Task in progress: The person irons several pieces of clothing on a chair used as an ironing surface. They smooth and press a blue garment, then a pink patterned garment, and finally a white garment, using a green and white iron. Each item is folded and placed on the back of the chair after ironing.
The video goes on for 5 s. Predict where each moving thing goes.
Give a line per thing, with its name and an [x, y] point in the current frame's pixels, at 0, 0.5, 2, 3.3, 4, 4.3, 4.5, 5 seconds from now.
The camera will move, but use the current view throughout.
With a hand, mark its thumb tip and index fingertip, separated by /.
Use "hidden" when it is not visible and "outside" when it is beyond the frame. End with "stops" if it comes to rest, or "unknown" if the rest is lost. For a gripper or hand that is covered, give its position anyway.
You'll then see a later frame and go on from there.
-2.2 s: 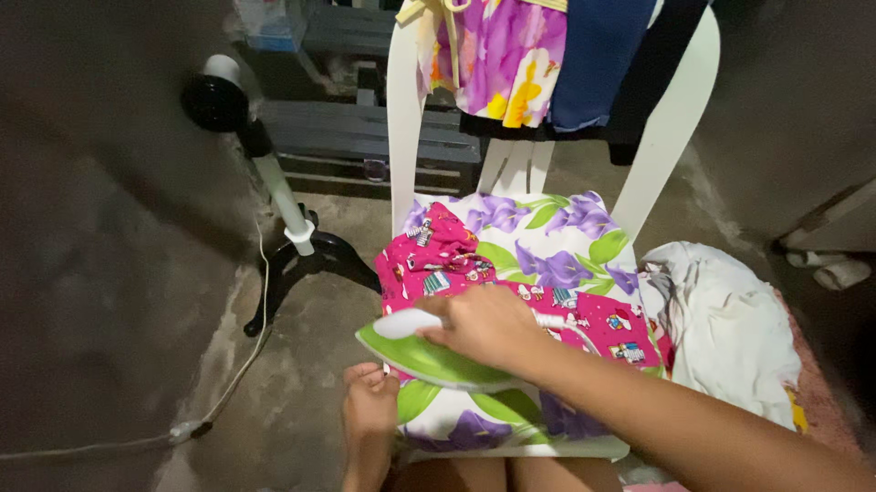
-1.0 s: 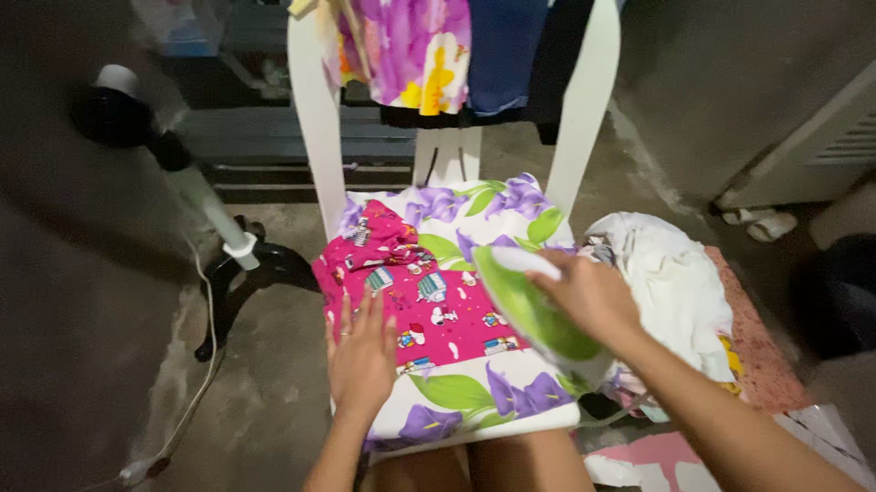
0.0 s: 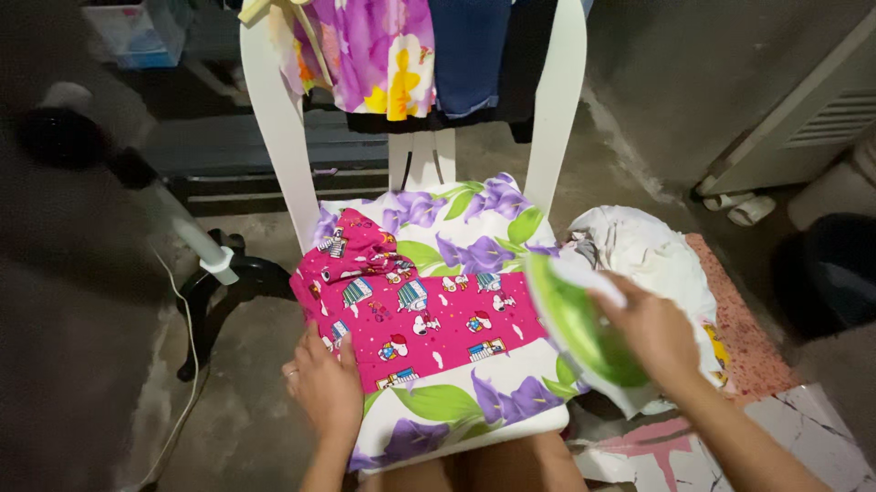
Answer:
green and white iron: [591, 328] [591, 335] [493, 223] stops
pink cartoon-print pants: [418, 314] [407, 320] [358, 247] [455, 323] [459, 332] [457, 330] stops
left hand: [348, 339]/[313, 324] [341, 336]/[309, 329] [300, 138]/[285, 127] [337, 317]/[331, 315] [335, 314]/[320, 323] [330, 319]/[306, 308] [425, 325]/[422, 316] [538, 356]/[510, 292]
right hand: [591, 300]/[601, 282] [591, 309]/[594, 282] [434, 217]/[421, 218] [572, 297]/[575, 303] [584, 299]/[598, 305] [587, 297]/[597, 307] [591, 299]/[597, 313] [596, 298]/[597, 303]

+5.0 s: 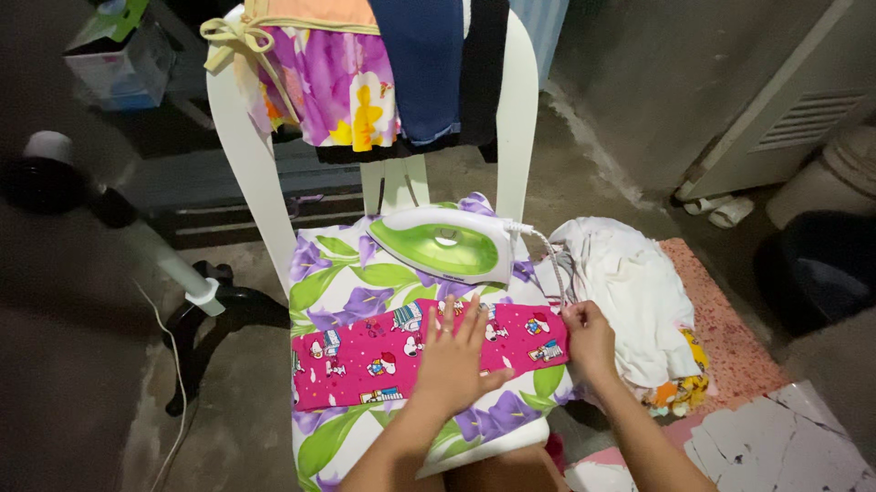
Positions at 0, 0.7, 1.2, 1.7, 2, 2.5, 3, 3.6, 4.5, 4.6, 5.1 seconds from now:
green and white iron: [445, 245] [434, 235] [454, 255] [538, 345] [551, 376] [576, 377] [463, 388] [362, 390] [512, 330] [501, 341] [577, 344]
pink cartoon-print pants: [427, 350] [419, 351] [424, 356] [425, 351] [426, 353] [418, 353] [416, 351] [414, 336] [407, 353] [406, 357] [418, 351]
left hand: [510, 372]/[481, 310] [568, 337]/[556, 312] [322, 359]/[304, 328] [347, 349]/[329, 319] [338, 352]/[302, 330] [316, 350]/[297, 363] [298, 353]/[296, 367] [257, 366]/[256, 359] [340, 357]/[317, 328] stops
right hand: [568, 311]/[570, 315] [441, 249]/[447, 214] [474, 242]/[492, 229] [545, 318]/[553, 294] [560, 347]/[572, 320] [588, 343]/[592, 322] [461, 369]/[465, 330] [365, 371]/[367, 335] [504, 291]/[512, 275] [492, 300]/[503, 279] [578, 308]/[592, 288]

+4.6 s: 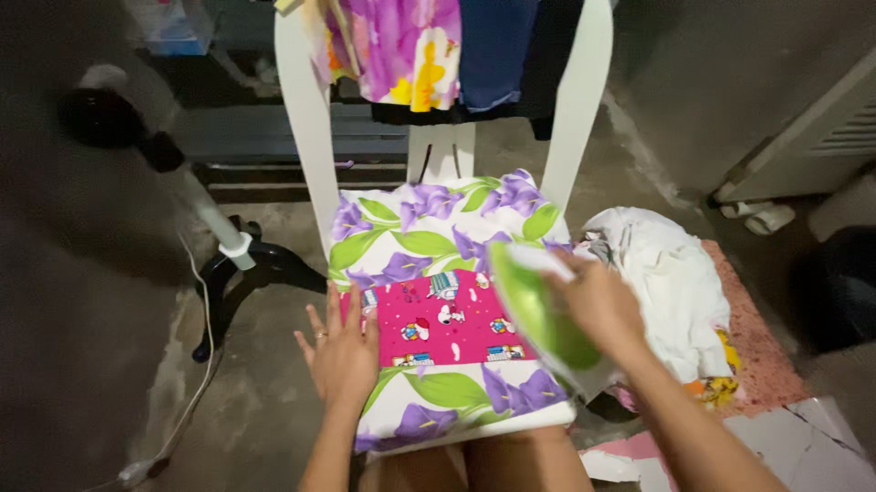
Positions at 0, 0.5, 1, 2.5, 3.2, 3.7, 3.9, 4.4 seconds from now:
green and white iron: [547, 314] [614, 329] [621, 339] [624, 328] [498, 231] [519, 233] stops
pink cartoon-print pants: [452, 320] [461, 317] [464, 316] [465, 317] [466, 318] [461, 308] [465, 297] [477, 309]
left hand: [375, 314]/[354, 285] [372, 315]/[348, 287] [372, 314]/[347, 286] [371, 317]/[346, 286] [348, 365]/[356, 328] [346, 313]/[342, 293] [327, 277]/[318, 266] [356, 269]/[338, 278]
right hand: [542, 273]/[552, 254] [624, 292]/[638, 274] [631, 307]/[637, 284] [639, 297]/[644, 270] [501, 259]/[495, 216] [585, 342]/[581, 323] [619, 286]/[613, 282] [602, 280]/[608, 288]

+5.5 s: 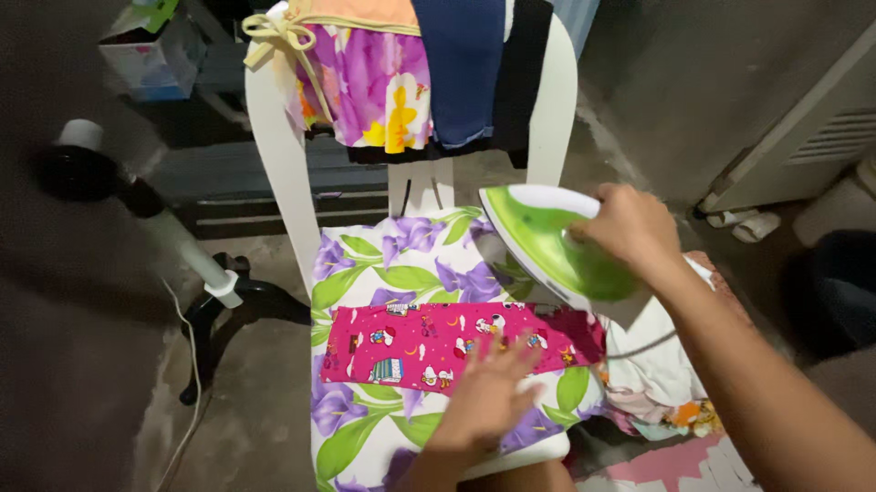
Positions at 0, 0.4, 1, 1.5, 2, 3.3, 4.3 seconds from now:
green and white iron: [564, 250] [478, 376] [536, 369] [600, 362] [446, 384] [502, 351] [608, 355]
pink cartoon-print pants: [458, 344] [463, 335] [460, 340] [456, 341] [453, 331] [434, 352] [447, 344]
left hand: [539, 386]/[535, 352] [398, 336]/[385, 307] [396, 340]/[385, 307] [389, 341]/[375, 309] [340, 364]/[322, 363] [358, 361]/[334, 334] [328, 334]/[333, 340]
right hand: [573, 234]/[589, 209] [478, 368]/[472, 330] [547, 359]/[550, 321] [614, 332]/[623, 314] [453, 382]/[433, 344] [497, 328]/[502, 297] [607, 312]/[618, 294]

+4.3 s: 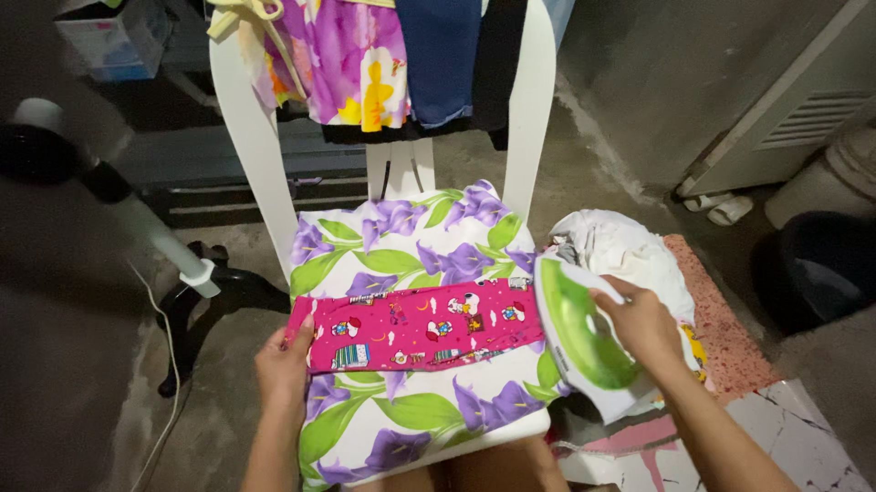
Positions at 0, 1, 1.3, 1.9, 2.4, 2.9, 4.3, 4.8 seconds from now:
green and white iron: [589, 335] [386, 363] [469, 321] [578, 299] [485, 259] stops
pink cartoon-print pants: [431, 328] [441, 310] [411, 333] [422, 319] [321, 171] [407, 15] [388, 45] [388, 45]
white long-sleeved garment: [630, 262] [630, 262] [630, 262] [630, 262] [630, 262] [630, 262] [645, 288] [684, 304]
left hand: [309, 321]/[315, 327] [300, 322]/[302, 335] [298, 326]/[299, 338] [305, 282]/[303, 280] [342, 21]/[315, 5] [505, 248]/[491, 173] [612, 313]/[586, 322] [667, 302]/[673, 267]
right hand: [587, 293]/[599, 275] [376, 354]/[379, 317] [451, 295]/[463, 285] [577, 272]/[591, 249] [418, 229]/[413, 210] [346, 5]/outside [624, 335]/[633, 335] [728, 302]/[714, 286]

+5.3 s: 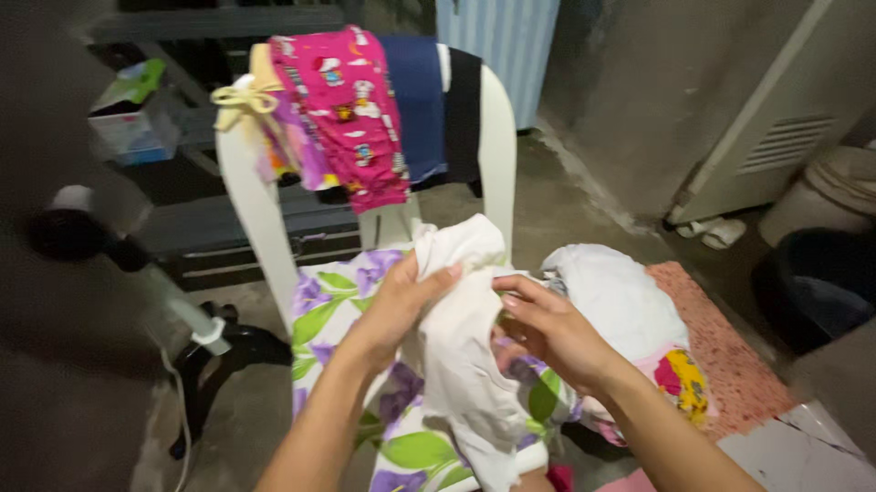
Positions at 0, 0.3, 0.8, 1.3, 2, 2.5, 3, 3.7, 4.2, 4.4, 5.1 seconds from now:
green and white iron: [513, 294] [513, 294] [513, 294] [513, 294] [513, 294] [513, 294] [513, 294] [451, 291] [430, 361] [439, 339] [404, 369]
white long-sleeved garment: [463, 348] [375, 367] [368, 379] [357, 367] [309, 320] [286, 350] [359, 384] [333, 407] [335, 420] stops
left hand: [457, 270]/[467, 253] [397, 263]/[413, 252] [357, 273]/[345, 269] [348, 273]/[350, 267] [266, 265]/[276, 259] [198, 331]/[233, 278] [349, 341]/[362, 312] [470, 383]/[459, 346] [331, 376]/[334, 347] [340, 379]/[339, 344] [343, 364]/[329, 336]
right hand: [510, 304]/[485, 294] [437, 313]/[432, 272] [389, 259]/[398, 259] [407, 286]/[410, 283] [458, 285]/[449, 283] [502, 284]/[497, 291] [486, 349]/[489, 340] [456, 281]/[468, 264] [447, 350]/[457, 342] [449, 333]/[460, 322] [396, 349]/[392, 319]

